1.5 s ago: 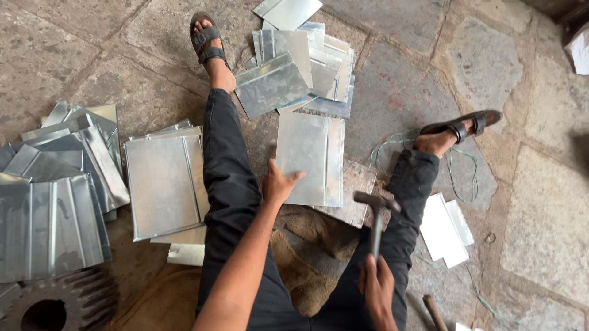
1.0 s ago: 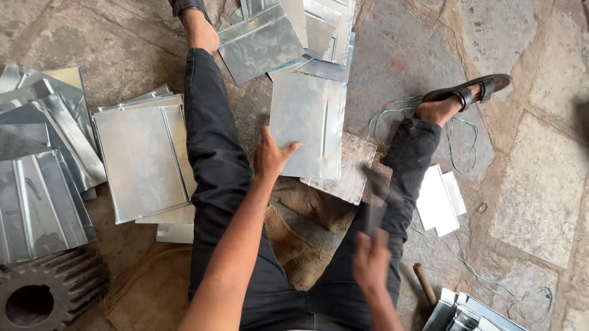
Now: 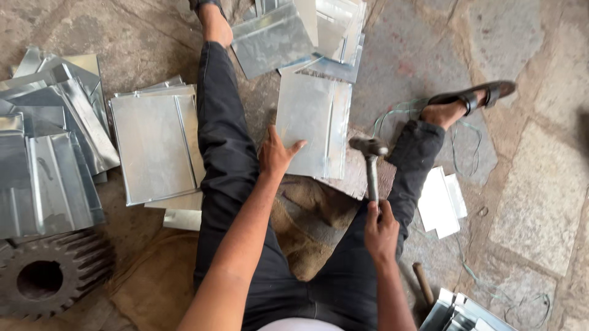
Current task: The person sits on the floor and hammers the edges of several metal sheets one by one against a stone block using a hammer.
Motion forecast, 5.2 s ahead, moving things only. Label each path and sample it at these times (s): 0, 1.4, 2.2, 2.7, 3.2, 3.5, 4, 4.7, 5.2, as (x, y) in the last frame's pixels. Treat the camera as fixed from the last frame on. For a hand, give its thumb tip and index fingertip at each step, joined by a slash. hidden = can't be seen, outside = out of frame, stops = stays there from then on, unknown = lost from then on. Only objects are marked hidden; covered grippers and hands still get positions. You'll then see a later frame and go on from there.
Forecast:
steel hammer: (372, 175) (388, 191) (392, 185) (409, 191) (403, 221) (405, 216) (403, 209) (416, 217) (425, 218)
ridged metal sheet: (313, 126) (310, 154) (301, 170) (304, 173) (304, 156) (302, 55) (302, 33) stops
left hand: (304, 145)/(270, 129) (300, 170)/(268, 152) (293, 186)/(261, 162) (294, 188)/(261, 168) (273, 156)/(269, 157) (294, 97)/(292, 92) (175, 129)/(163, 122) (193, 167)/(174, 142) (192, 148)/(192, 133)
right hand: (369, 204)/(370, 207) (378, 195)/(376, 199) (379, 191)/(376, 192) (378, 192)/(375, 200) (365, 212)/(359, 223) (366, 206)/(359, 218) (372, 198)/(359, 214) (368, 196)/(355, 213) (367, 195)/(354, 212)

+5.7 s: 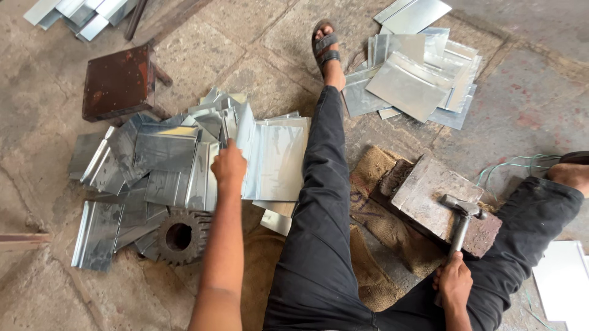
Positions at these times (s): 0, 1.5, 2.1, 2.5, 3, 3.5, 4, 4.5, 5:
steel hammer: (460, 230) outside outside outside (487, 266) (507, 249) (414, 205) (427, 189) (564, 271)
smudged ridged metal sheet: (243, 147) (450, 218) (466, 243) (410, 200) (427, 183) (439, 177) (446, 160) (449, 157) (448, 155)
left hand: (238, 155)/(231, 142) (382, 202)/(374, 194) (394, 211)/(379, 200) (363, 194)/(364, 191) (389, 205)/(377, 190) (402, 187)/(394, 176) (424, 167)/(403, 164) (424, 164)/(405, 163) (415, 163)/(410, 165)
right hand: (460, 252)/(442, 268) (447, 263)/(443, 260) (514, 263)/(509, 258) (489, 251)/(476, 250) (432, 249)/(434, 259) (469, 280)/(468, 283) (442, 276)/(430, 281) (458, 274)/(441, 277) outside/(547, 305)

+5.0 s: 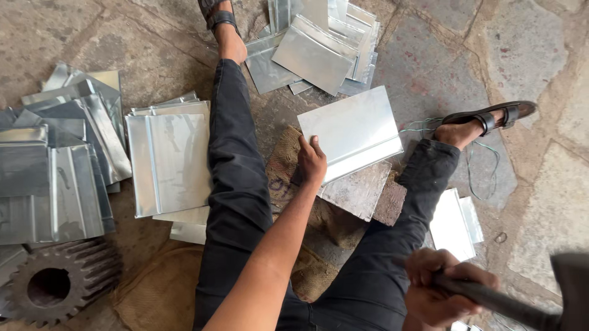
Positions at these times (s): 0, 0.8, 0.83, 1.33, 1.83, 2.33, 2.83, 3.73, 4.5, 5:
steel hammer: (511, 306) (365, 223) (353, 223) (415, 260) (530, 281) (349, 221) (416, 259) (382, 225) (390, 231) outside
smudged ridged metal sheet: (351, 134) (352, 133) (352, 131) (350, 132) (350, 128) (350, 130) (348, 128) (347, 134) (344, 146) (337, 141)
left hand: (316, 137)/(311, 138) (316, 136)/(315, 139) (316, 136)/(315, 139) (314, 134)/(313, 138) (325, 139)/(304, 138) (320, 133)/(308, 129) (319, 137)/(309, 137) (315, 136)/(306, 133) (311, 145)/(303, 140) (304, 150)/(298, 149)
right hand: (456, 295)/(440, 267) (370, 235)/(367, 242) (359, 228)/(360, 242) (408, 257)/(389, 245) (507, 294)/(475, 264) (382, 242)/(372, 257) (413, 255)/(403, 227) (382, 238)/(374, 248) (381, 238)/(374, 247) (483, 302)/(465, 268)

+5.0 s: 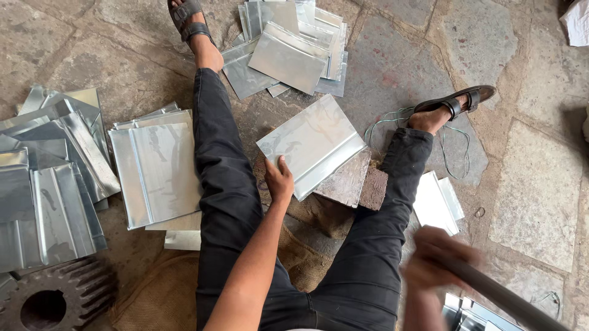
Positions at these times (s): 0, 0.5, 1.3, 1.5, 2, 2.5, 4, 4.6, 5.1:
steel hammer: (502, 296) (519, 231) (545, 245) (539, 303) (466, 195) (364, 197) (404, 188) (568, 249) (435, 176)
left hand: (281, 157)/(276, 157) (278, 162)/(272, 161) (274, 161)/(267, 159) (285, 161)/(266, 161) (289, 163)/(263, 162) (290, 162)/(266, 161) stops
right hand: (456, 273)/(437, 245) (474, 274)/(451, 257) (509, 266)/(477, 250) (478, 265)/(465, 247) (444, 255)/(426, 239) (377, 228)/(370, 241) (403, 209)/(395, 210) (532, 247)/(512, 214) (431, 215)/(414, 224)

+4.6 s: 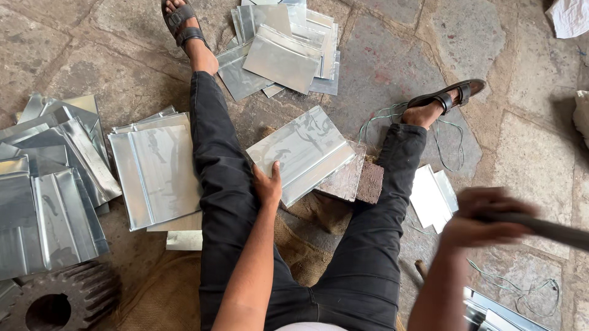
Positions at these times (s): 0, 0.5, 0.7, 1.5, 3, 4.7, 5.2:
steel hammer: (548, 230) (422, 168) (536, 203) (402, 179) (401, 164) (514, 191) (397, 181)
smudged ridged metal sheet: (300, 155) (301, 153) (302, 155) (303, 153) (304, 152) (308, 150) (305, 141)
right hand: (514, 230)/(495, 200) (419, 206)/(404, 216) (498, 232)/(472, 212) (388, 203)/(383, 210) (400, 199)/(390, 205) (506, 214)/(471, 214) (393, 223)/(397, 239)

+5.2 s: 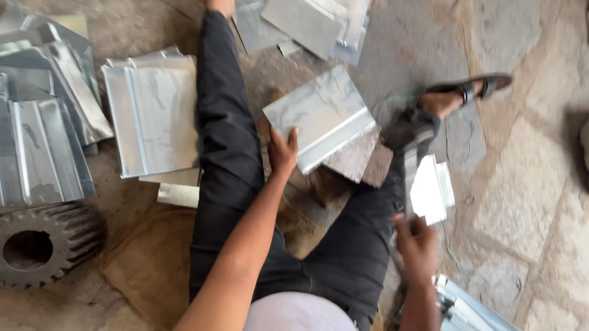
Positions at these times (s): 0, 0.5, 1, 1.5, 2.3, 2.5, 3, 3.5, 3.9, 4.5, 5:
steel hammer: (410, 179) (400, 182) (369, 197) (363, 190) (361, 194) (395, 189) (372, 178) (499, 235) (397, 163) (363, 179) (411, 211)
left hand: (297, 137)/(276, 131) (305, 132)/(283, 132) (305, 135)/(279, 114) (326, 137)/(324, 115) (330, 137)/(333, 118) (330, 138)/(335, 119) (328, 140)/(331, 117) (327, 140)/(333, 120) (326, 136)/(331, 114) (324, 138)/(327, 116) (323, 140)/(327, 119)
right hand: (398, 221)/(398, 236) (385, 214)/(376, 221) (354, 222)/(355, 231) (349, 211)/(355, 206) (352, 217)/(354, 212) (378, 215)/(388, 206) (363, 204)/(362, 199) (462, 242)/(436, 214) (395, 190)/(382, 209) (373, 200)/(356, 215) (401, 237)/(376, 227)

